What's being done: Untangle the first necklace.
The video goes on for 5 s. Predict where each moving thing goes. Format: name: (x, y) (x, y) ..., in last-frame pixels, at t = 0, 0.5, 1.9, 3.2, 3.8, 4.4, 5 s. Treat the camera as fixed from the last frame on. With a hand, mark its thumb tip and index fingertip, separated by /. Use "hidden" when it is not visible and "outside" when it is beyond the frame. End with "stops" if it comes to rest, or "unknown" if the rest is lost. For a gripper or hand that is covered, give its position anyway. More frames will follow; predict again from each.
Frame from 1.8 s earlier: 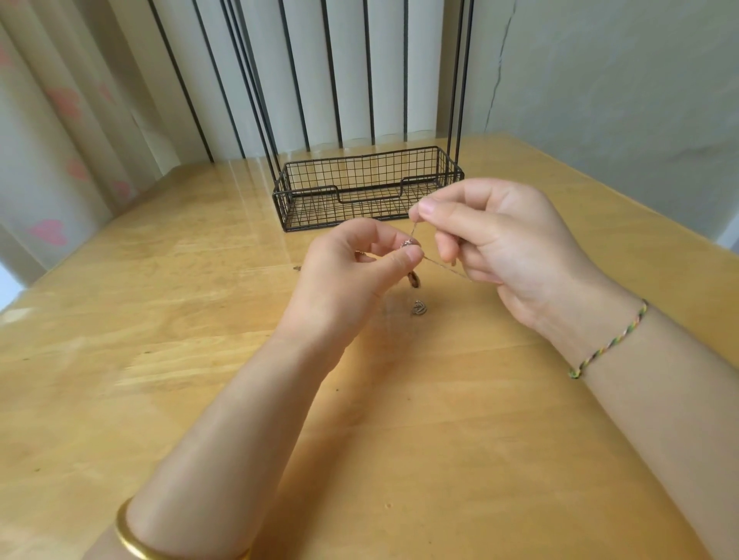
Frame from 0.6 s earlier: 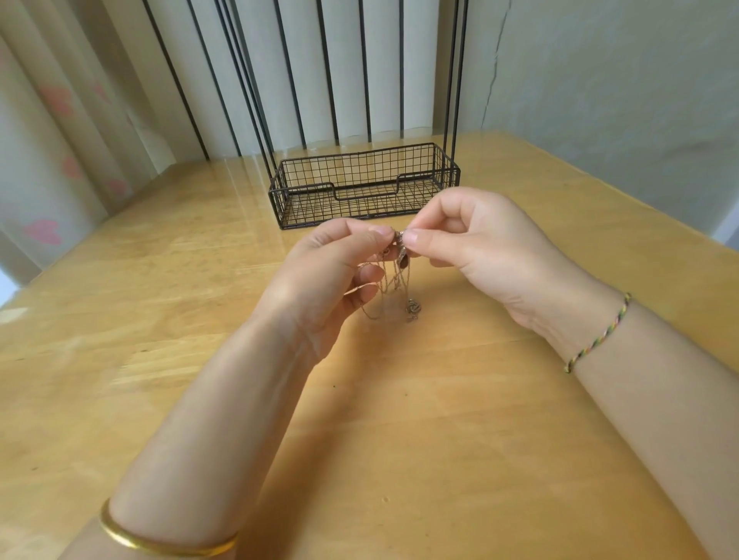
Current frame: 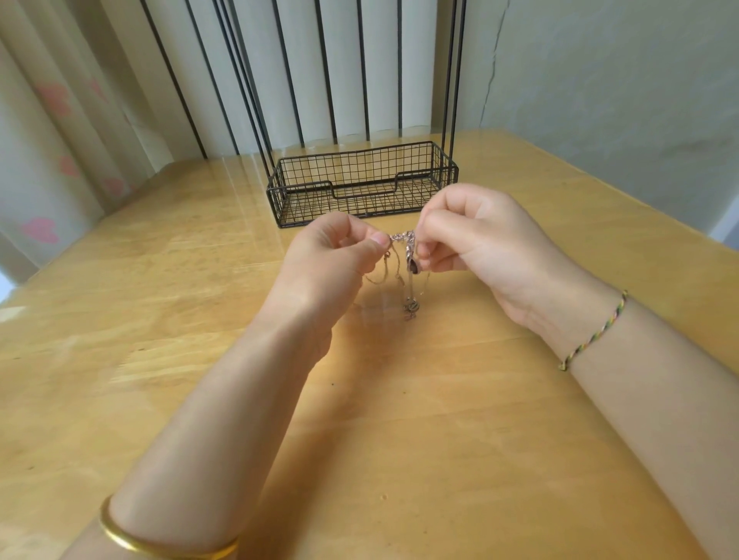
tangled silver necklaces with pendants: (408, 256) (410, 256) (406, 257) (408, 261) (399, 265) (398, 254) (422, 259)
left hand: (387, 239)/(385, 243) (394, 249)/(393, 251) (362, 235)/(362, 232) (394, 246)/(411, 240) (360, 226)/(381, 211) (362, 231)/(382, 216) (407, 238)/(415, 248)
right hand: (416, 234)/(414, 236) (424, 233)/(433, 228) (421, 250)/(406, 246) (422, 209)/(426, 212) (421, 232)/(429, 229) (403, 229)/(405, 234) (406, 224)/(409, 224)

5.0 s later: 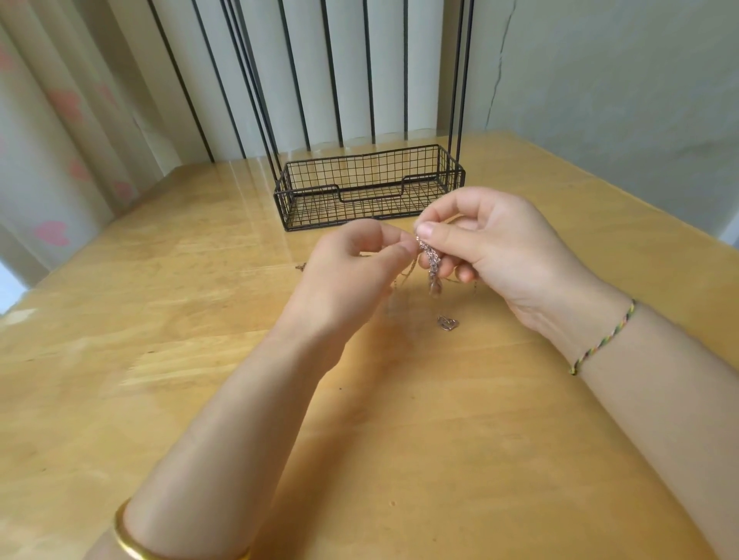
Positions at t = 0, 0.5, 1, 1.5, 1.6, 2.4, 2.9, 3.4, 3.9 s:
tangled silver necklaces with pendants: (431, 263) (410, 258) (410, 267) (412, 259) (415, 262) (422, 257) (418, 261) (418, 264) (410, 263)
left hand: (416, 242)/(423, 253) (410, 249)/(404, 256) (403, 240)/(399, 249) (395, 243)/(396, 244) (400, 243)/(399, 247) (400, 243)/(407, 248) (402, 230)/(405, 235) (399, 229)/(401, 236) (389, 227)/(396, 231)
right hand: (415, 229)/(417, 228) (421, 221)/(421, 225) (426, 237)/(416, 235) (404, 234)/(404, 235) (408, 236)/(408, 237) (419, 226)/(416, 231) (407, 228)/(409, 241) (408, 227)/(410, 233) (405, 225)/(407, 229)

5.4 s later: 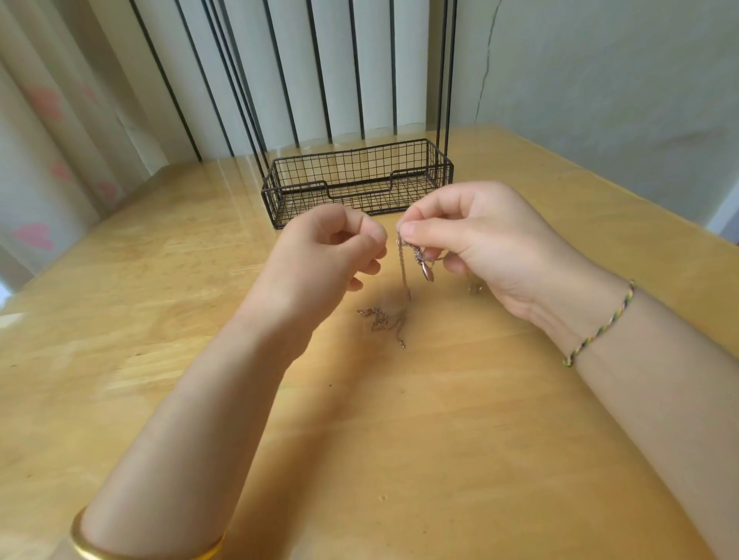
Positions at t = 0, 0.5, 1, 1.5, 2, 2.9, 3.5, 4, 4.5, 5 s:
tangled silver necklaces with pendants: (412, 263) (402, 265) (397, 267) (403, 275) (395, 270) (392, 281) (391, 278) (405, 259) (404, 262) (400, 270)
left hand: (380, 234)/(386, 240) (393, 237)/(392, 245) (385, 238)/(389, 245) (385, 252)/(382, 252) (372, 243)/(374, 242) (375, 248)/(377, 255) (380, 246)/(375, 250) (387, 224)/(389, 227) stops
right hand: (396, 230)/(398, 232) (393, 232)/(395, 232) (393, 233)/(392, 235) (388, 238)/(389, 242) (391, 236)/(386, 240) (388, 248)/(385, 253) (388, 247)/(387, 247) (395, 230)/(390, 231) (394, 231)/(396, 232) (394, 228)/(396, 234)

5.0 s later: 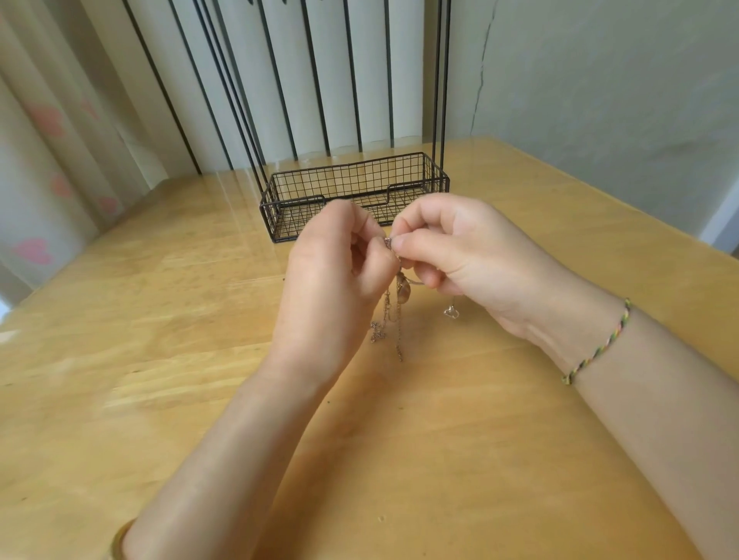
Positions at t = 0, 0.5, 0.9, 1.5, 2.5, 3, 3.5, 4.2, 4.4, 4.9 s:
tangled silver necklaces with pendants: (397, 286) (401, 293) (392, 278) (386, 286) (396, 285) (387, 286) (394, 291) (389, 289) (391, 288) (381, 290)
left hand: (383, 239)/(387, 246) (390, 262)/(383, 264) (373, 252)/(375, 258) (377, 255)/(369, 265) (392, 246)/(395, 254) (374, 253)/(378, 261) (391, 256)/(391, 269) (376, 256)/(377, 267) (379, 252)/(376, 263) (370, 254)/(369, 264)
right hand: (390, 245)/(392, 251) (395, 257)/(392, 259) (400, 243)/(393, 233) (385, 246)/(382, 252) (401, 241)/(395, 245) (392, 239)/(390, 241) (405, 242)/(403, 238) (391, 247)/(390, 246) (385, 250)/(389, 246) (374, 252)/(373, 247)

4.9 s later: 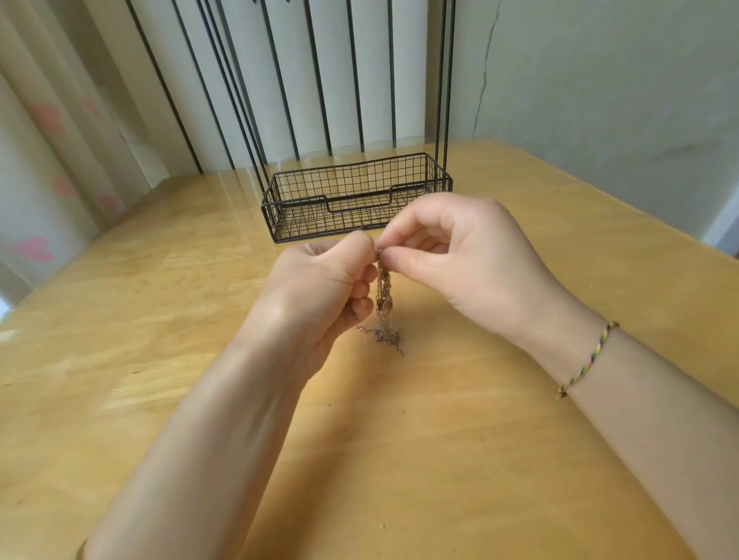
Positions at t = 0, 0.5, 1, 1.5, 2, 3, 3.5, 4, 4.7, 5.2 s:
tangled silver necklaces with pendants: (383, 292) (393, 282) (398, 278) (394, 292) (394, 286) (393, 302) (392, 285) (395, 275) (381, 292) (391, 287)
left hand: (373, 256)/(371, 267) (375, 266)/(375, 281) (377, 257)/(375, 267) (371, 260)/(372, 272) (374, 255)/(379, 266) (372, 267)/(358, 247) (374, 265)/(374, 236) (374, 276)/(390, 261) (353, 302)/(368, 294) (349, 305)/(359, 302)
right hand: (377, 254)/(375, 249) (398, 232)/(392, 238) (412, 231)/(407, 213) (379, 256)/(383, 257) (379, 246)/(383, 249) (388, 268)/(384, 271) (392, 248)/(391, 238) (407, 238)/(401, 238) (393, 254)/(385, 244) (411, 233)/(393, 234)

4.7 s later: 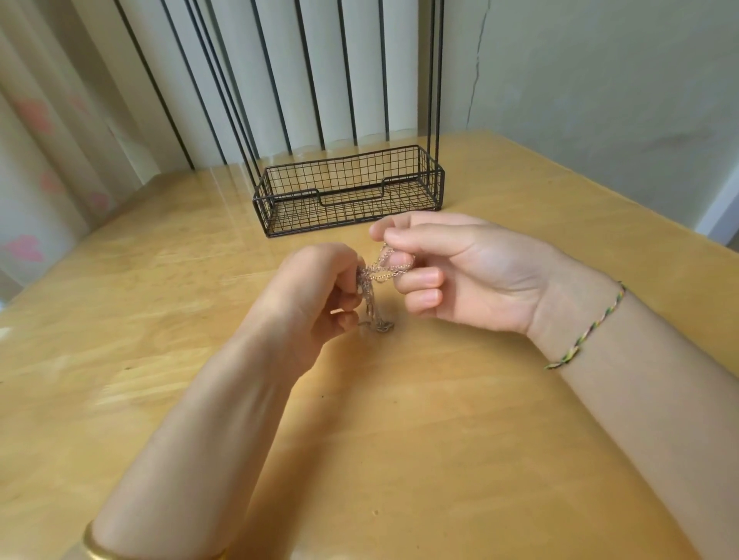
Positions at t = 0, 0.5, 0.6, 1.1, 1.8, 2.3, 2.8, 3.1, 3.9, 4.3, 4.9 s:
tangled silver necklaces with pendants: (372, 283) (383, 278) (380, 270) (373, 279) (397, 262) (418, 278) (468, 262) (452, 270) (408, 292) (415, 277) (377, 258)
left hand: (345, 294)/(359, 285) (340, 296)/(350, 293) (332, 293)/(342, 284) (317, 284)/(319, 268) (335, 221)/(338, 202) (337, 255)/(358, 211) (327, 281)/(350, 263) (310, 271)/(347, 267) (407, 277)/(438, 282) (410, 263)/(411, 260) (371, 231)/(368, 231)
right hand: (383, 244)/(375, 235) (402, 223)/(383, 225) (409, 213)/(401, 201) (421, 248)/(413, 206) (437, 218)/(425, 216) (455, 213)/(445, 208) (481, 178)/(462, 196) (455, 183)/(439, 199) (417, 200)/(412, 192) (424, 233)/(409, 215) (373, 261)/(375, 240)

